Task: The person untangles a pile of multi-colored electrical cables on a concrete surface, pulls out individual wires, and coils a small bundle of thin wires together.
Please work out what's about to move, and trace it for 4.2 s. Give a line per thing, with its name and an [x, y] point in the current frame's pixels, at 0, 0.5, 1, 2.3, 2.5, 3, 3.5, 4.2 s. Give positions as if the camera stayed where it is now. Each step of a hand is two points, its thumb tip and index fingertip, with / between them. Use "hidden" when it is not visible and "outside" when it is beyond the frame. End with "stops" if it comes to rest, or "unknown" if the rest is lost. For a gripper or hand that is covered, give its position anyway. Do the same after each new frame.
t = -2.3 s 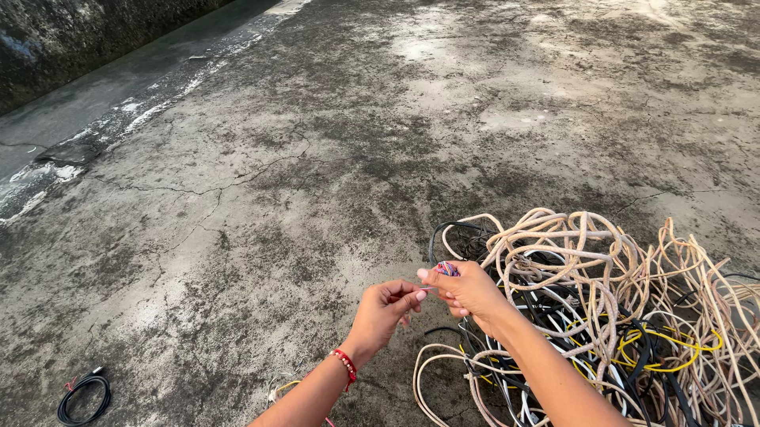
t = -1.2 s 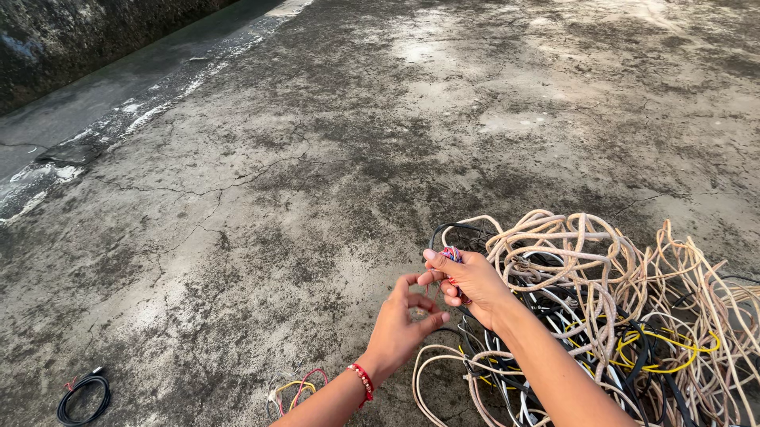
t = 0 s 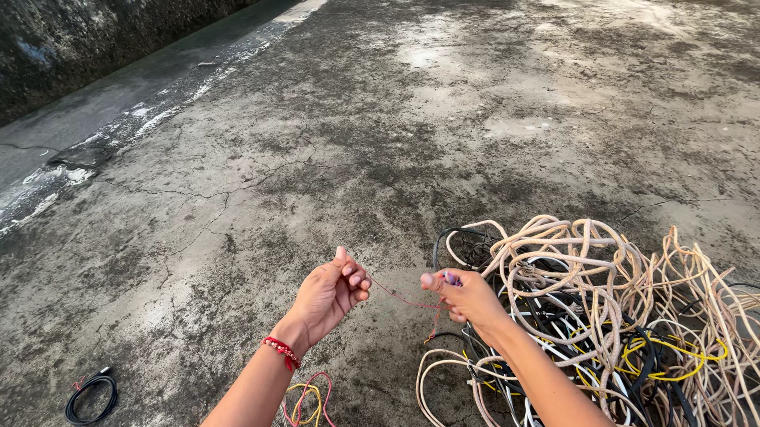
small pink and purple wire bundle: [451, 280] [412, 322] [442, 284] [442, 319] [443, 319] [452, 299] [489, 286] [391, 265]
short thin red wire: [399, 295] [390, 296] [406, 290] [423, 279] [425, 280] [419, 301] [407, 306] [350, 255]
left hand: [338, 246]/[346, 274] [364, 243]/[380, 248] [396, 295]/[393, 299] [400, 265]/[414, 279] [403, 263]/[414, 278] [421, 281]/[422, 301] [425, 303]/[422, 322] [338, 238]/[354, 247]
right hand: [425, 281]/[430, 294] [388, 339]/[394, 336] [425, 277]/[421, 286] [461, 290]/[450, 287] [458, 291]/[447, 286] [437, 296]/[433, 311] [467, 286]/[465, 299] [376, 274]/[374, 268]

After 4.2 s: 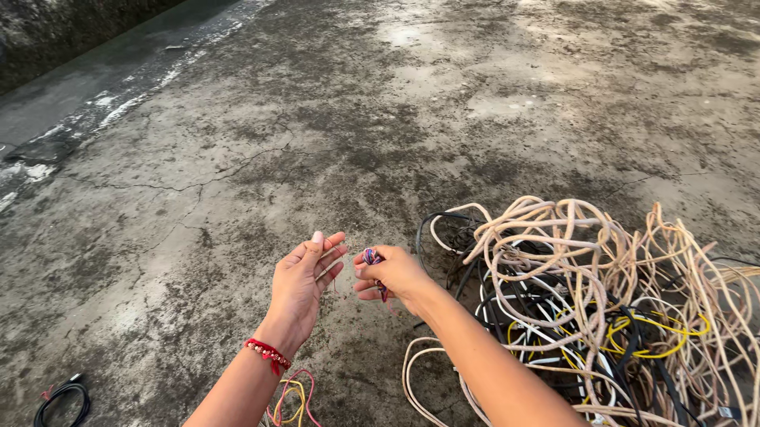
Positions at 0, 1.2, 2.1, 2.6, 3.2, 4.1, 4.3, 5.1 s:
small pink and purple wire bundle: [373, 260] [305, 360] [315, 350] [312, 317] [312, 245] [320, 275] stops
short thin red wire: [329, 251] [333, 267] [351, 281] [349, 281] [345, 274] [310, 311] [316, 339] [316, 339]
red, yellow and grey cable with black plug: [291, 401] [291, 401] [291, 401] [291, 401] [291, 401] [291, 401] [291, 401] [273, 405]
left hand: [315, 234]/[332, 243] [327, 241]/[340, 256] [312, 363]/[306, 343] [302, 320]/[298, 317] [312, 255]/[299, 242] [288, 294]/[285, 285] [289, 294]/[285, 286] [273, 376]/[289, 351]
right hand: [358, 269]/[355, 264] [343, 258]/[334, 240] [354, 271]/[352, 270] [348, 267]/[346, 267] [346, 259]/[344, 260] [307, 302]/[306, 298] [313, 306]/[311, 292] [316, 330]/[312, 318]

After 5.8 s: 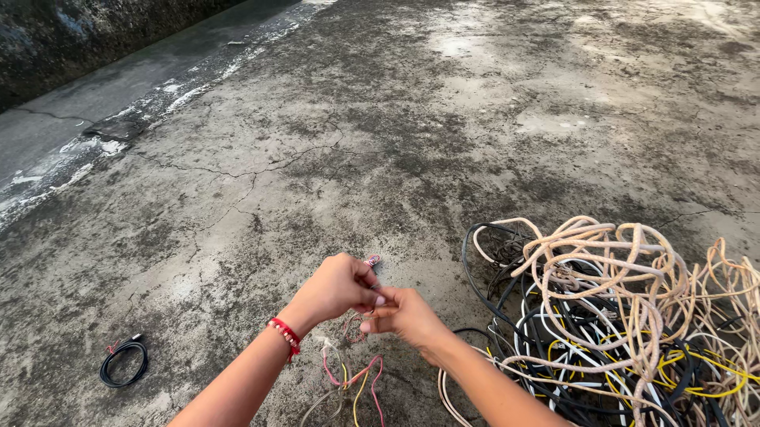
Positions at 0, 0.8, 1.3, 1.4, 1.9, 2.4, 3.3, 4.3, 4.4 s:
red, yellow and grey cable with black plug: [354, 380] [418, 362] [453, 391] [460, 396] [545, 303] [575, 320] [567, 307] stops
left hand: [378, 298]/[375, 294] [447, 272]/[453, 263] [502, 309]/[513, 290] [503, 313]/[505, 305] [516, 257]/[532, 262] [537, 329]/[556, 294] [524, 284]/[538, 300] [530, 310]/[519, 301] [528, 317]/[520, 305]
right hand: [365, 329]/[363, 304] [476, 299]/[467, 294] [524, 307]/[518, 306] [534, 307]/[527, 307] [527, 315]/[511, 328] [522, 350]/[506, 326] [539, 308]/[529, 301] [532, 335]/[531, 331] [537, 329]/[539, 319]

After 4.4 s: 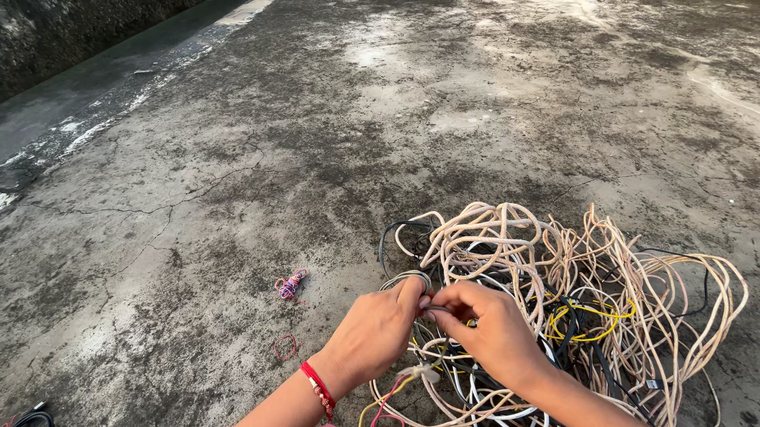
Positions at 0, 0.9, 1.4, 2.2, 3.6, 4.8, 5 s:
red, yellow and grey cable with black plug: [418, 293] [422, 302] [414, 302] [422, 312] [424, 290] [432, 297] [430, 302]
left hand: [420, 307]/[412, 297] [407, 262]/[422, 279] [416, 239]/[430, 250] [413, 319]/[404, 312] [414, 252]/[432, 281] [427, 306]/[408, 306] [429, 310]/[415, 324]
right hand: [433, 317]/[436, 307] [436, 306]/[430, 310] [398, 352]/[395, 349] [433, 332]/[427, 325] [425, 310]/[421, 300] [439, 314]/[438, 298] [439, 313]/[438, 302]

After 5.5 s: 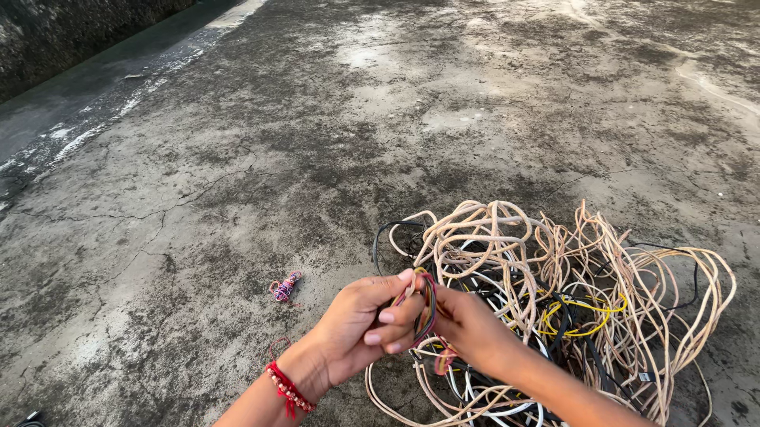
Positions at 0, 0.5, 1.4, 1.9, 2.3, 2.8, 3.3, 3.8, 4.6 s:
red, yellow and grey cable with black plug: [424, 302] [415, 269] [414, 301] [431, 312] [423, 294] [415, 277] [418, 296] [410, 312] [400, 311]
left hand: [405, 269]/[416, 293] [431, 273]/[435, 266] [428, 317]/[404, 321] [417, 281]/[424, 313] [407, 254]/[425, 274] [432, 280]/[428, 276] [437, 342]/[426, 329] [432, 364]/[434, 325] [412, 361]/[412, 336]
right hand: [425, 313]/[412, 310] [396, 351]/[392, 331] [444, 306]/[441, 305] [436, 303]/[422, 291] [429, 312]/[412, 330] [422, 327]/[407, 320] [435, 356]/[426, 330] [447, 341]/[427, 327] [429, 315]/[413, 322]

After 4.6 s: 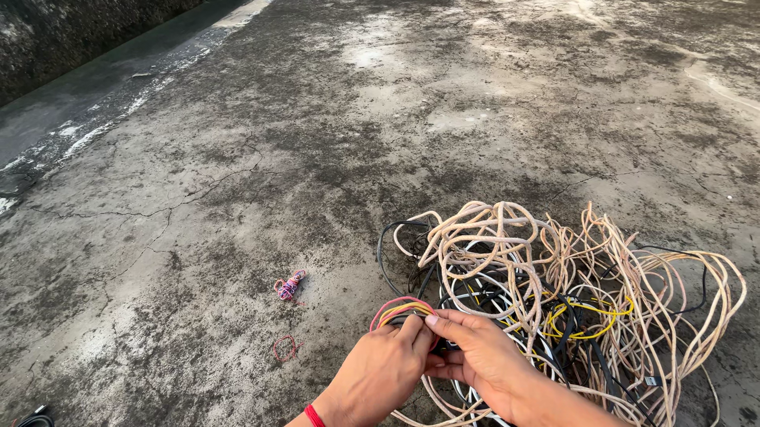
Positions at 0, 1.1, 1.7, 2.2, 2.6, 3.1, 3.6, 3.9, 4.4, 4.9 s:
short thin red wire: [284, 348] [284, 348] [284, 348] [288, 346] [291, 346] [293, 345] [298, 336] [296, 337] [309, 323] [321, 299]
red, yellow and grey cable with black plug: [405, 313] [411, 292] [398, 285] [334, 271] [289, 267] [280, 289] [287, 294] [286, 295] [281, 302] [292, 303]
left hand: [417, 363]/[417, 338] [411, 346]/[410, 303] [397, 327]/[395, 311] [337, 297]/[335, 292] [293, 286]/[286, 289] [275, 296]/[280, 302] [280, 296]/[290, 306] [278, 298]/[290, 307] [272, 302]/[287, 312] [283, 304]/[301, 314]
right hand: [434, 317]/[418, 324] [440, 300]/[427, 306] [420, 283]/[414, 302] [394, 287]/[383, 295] [341, 303]/[338, 306] [309, 344]/[309, 336] [305, 357]/[305, 354] [306, 351]/[308, 351] [318, 323]/[322, 321] [336, 292]/[338, 294]

